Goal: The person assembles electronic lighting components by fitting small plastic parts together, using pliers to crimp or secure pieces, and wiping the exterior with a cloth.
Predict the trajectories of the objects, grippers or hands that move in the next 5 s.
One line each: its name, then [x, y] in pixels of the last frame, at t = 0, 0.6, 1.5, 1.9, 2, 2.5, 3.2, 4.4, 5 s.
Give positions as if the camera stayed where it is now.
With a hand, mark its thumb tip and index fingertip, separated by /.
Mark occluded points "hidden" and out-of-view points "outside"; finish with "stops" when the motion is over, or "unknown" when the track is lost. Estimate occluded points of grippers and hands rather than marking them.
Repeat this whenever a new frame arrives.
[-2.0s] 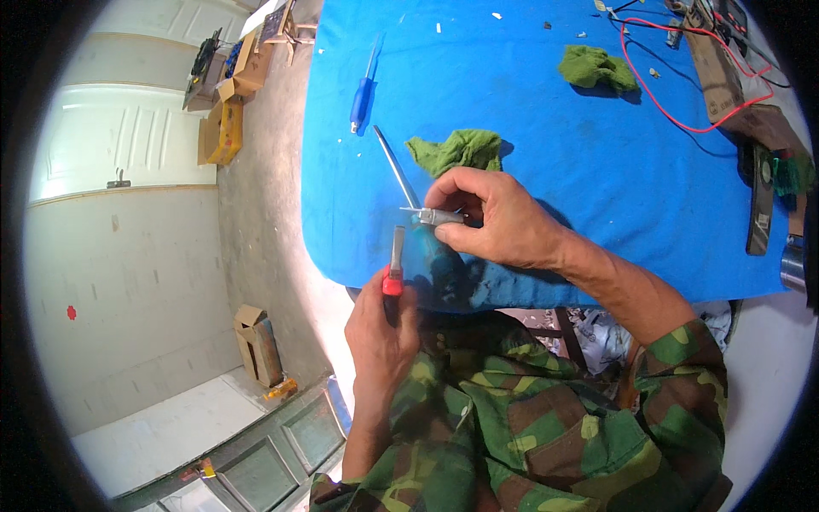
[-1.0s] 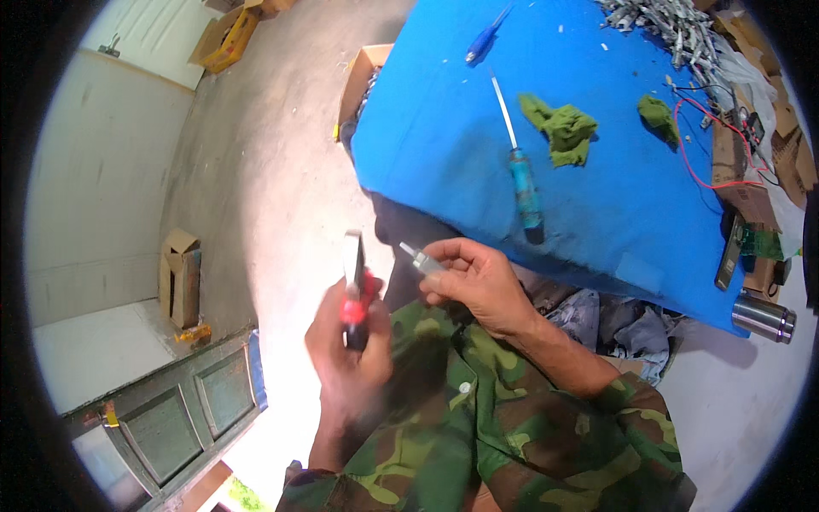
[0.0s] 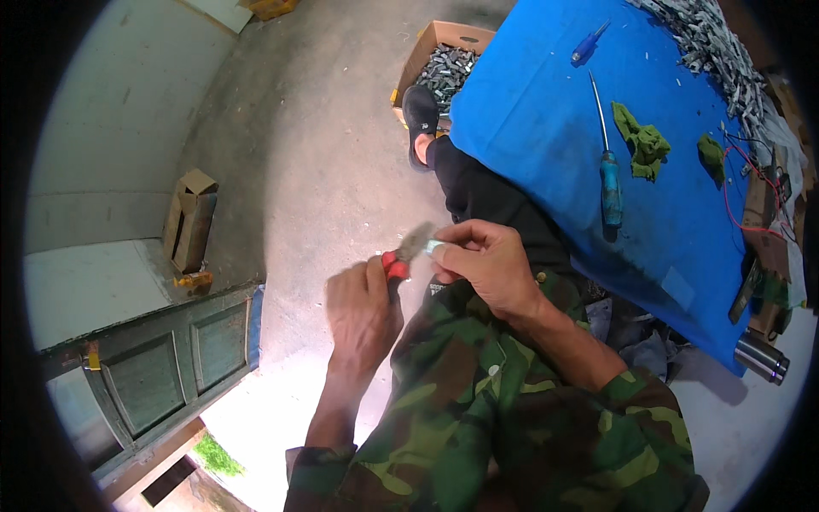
red-handled pliers: [398, 260] [319, 268] [379, 248] [406, 254] [405, 255] [388, 252] [377, 251] [390, 234] [396, 215]
small silver cylindrical component: [438, 248] [449, 242] [450, 249] [449, 258] [450, 260] [450, 262] [451, 268] [522, 230] [664, 257]
left hand: [367, 288]/[369, 269] [320, 276]/[311, 251] [412, 271]/[396, 249] [436, 272]/[423, 246] [434, 272]/[421, 247] [430, 270]/[416, 246] [429, 275]/[408, 245] [418, 252]/[411, 236] [419, 228]/[416, 213]
right hand: [439, 247]/[437, 238] [451, 248]/[450, 238] [457, 253]/[449, 239] [455, 267]/[446, 249] [452, 269]/[446, 249] [453, 269]/[454, 250] [449, 281]/[451, 256] [522, 242]/[525, 219] [676, 261]/[664, 245]

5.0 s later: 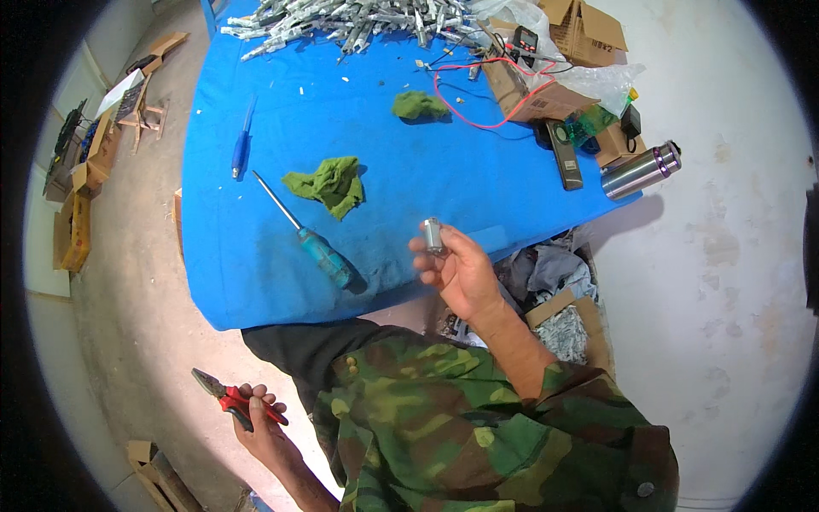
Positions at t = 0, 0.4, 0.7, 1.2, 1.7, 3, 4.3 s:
red-handled pliers: [234, 399] [241, 404] [245, 402] [248, 401] [250, 402] [257, 444] [269, 506]
small silver cylindrical component: [433, 237] [427, 236] [429, 235] [426, 235] [410, 249] hidden hidden
left hand: [251, 397]/[246, 386] [255, 401]/[252, 391] [258, 401]/[255, 390] [261, 400]/[261, 390] [269, 399]/[267, 392] [262, 438]/[266, 430] [274, 500]/[272, 489]
right hand: [445, 228]/[424, 227] [441, 226]/[423, 227] [442, 224]/[426, 230] [441, 221]/[424, 228] [423, 232]/[412, 236] [220, 308]/[205, 296] [218, 304]/[206, 293]

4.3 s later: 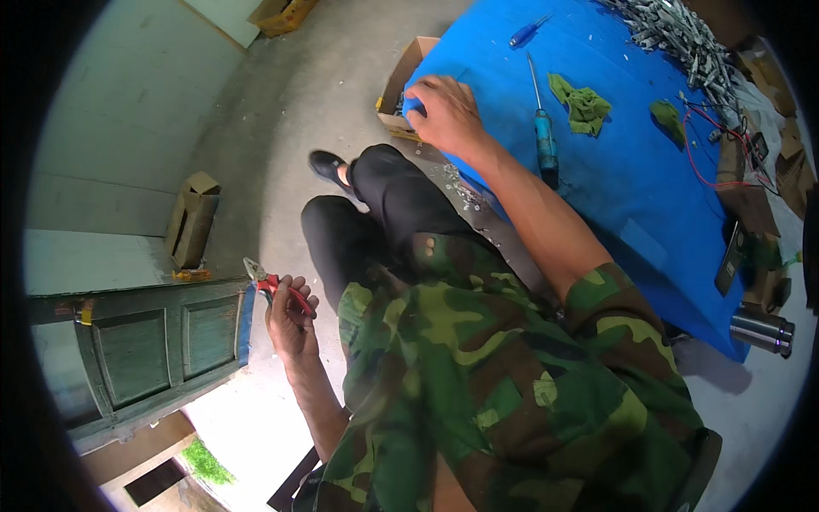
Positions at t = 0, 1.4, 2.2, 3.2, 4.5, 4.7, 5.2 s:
red-handled pliers: [270, 284] [279, 252] [285, 243] [293, 243] [291, 210] [294, 191] [342, 127]
left hand: [281, 284]/[290, 277] [283, 254]/[293, 249] [293, 243]/[301, 240] [297, 241]/[307, 238] [298, 209]/[307, 209] [303, 192]/[311, 193] [355, 133]/[354, 144]
right hand: [415, 112]/[413, 97] [419, 113]/[417, 102] [421, 112]/[416, 99] [429, 116]/[423, 100] [413, 119]/[410, 108] [410, 119]/[408, 107] [496, 123]/[509, 104]

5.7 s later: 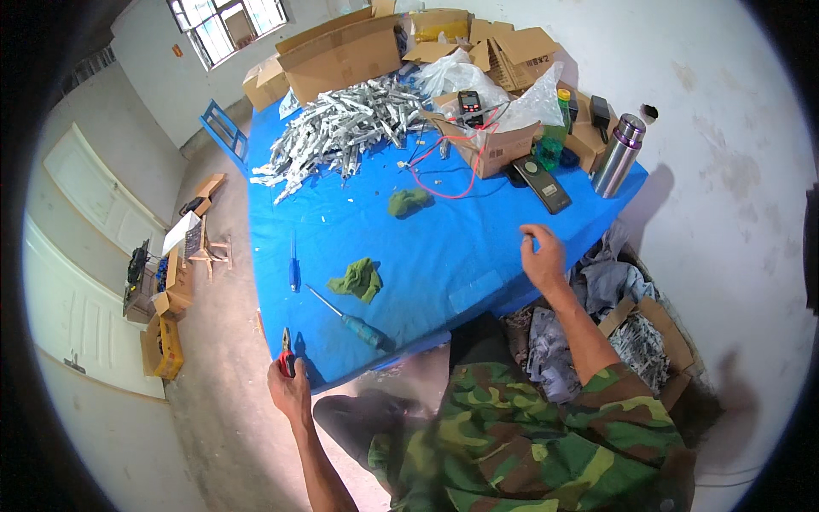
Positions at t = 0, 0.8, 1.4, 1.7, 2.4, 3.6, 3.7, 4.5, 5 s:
dark smartphone: [541, 184] [535, 178] [546, 178] [554, 195] [550, 200] hidden hidden [548, 196] [551, 191]
right hand: [524, 238]/[523, 228] [533, 196]/[549, 176] [543, 189]/[557, 179] [564, 190]/[550, 191] [571, 193]/[544, 188] unknown

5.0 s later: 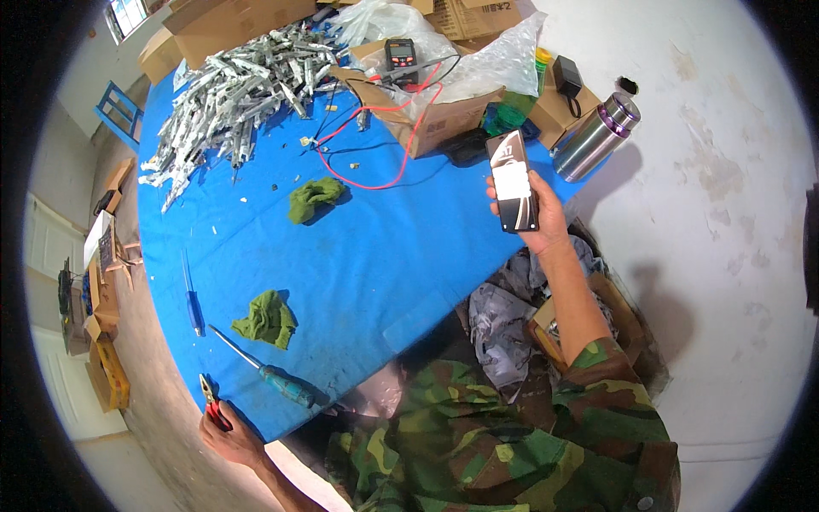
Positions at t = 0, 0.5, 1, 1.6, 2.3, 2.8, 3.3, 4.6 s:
dark smartphone: [512, 182] [506, 146] [488, 154] [490, 154] [486, 173] stops
green cloth: [266, 320] [266, 320] [266, 320] [266, 320] [266, 320] [301, 301] [573, 290] [421, 258]
right hand: [531, 171]/[503, 168] [509, 164]/[515, 156] [485, 170]/[501, 146] [488, 166]/[508, 146] [342, 283]/[328, 259] [317, 305]/[306, 293] [574, 283]/[578, 272] [422, 263]/[425, 240]

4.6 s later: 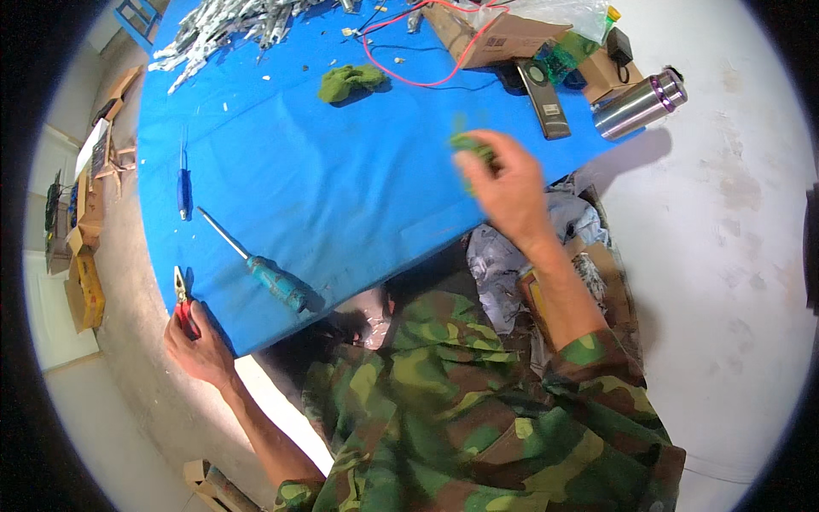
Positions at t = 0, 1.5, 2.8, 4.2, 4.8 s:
red-handled pliers: [183, 305] [193, 303] [195, 302] [179, 272] [179, 272]
green cloth: [471, 154] [443, 119] stops
left hand: [195, 302]/[178, 309] [206, 304]/[186, 309] [210, 308]/[187, 309] [184, 101]/[173, 93] [181, 101]/[180, 90]
right hand: [467, 162]/[473, 142] [448, 160]/[453, 124] unknown

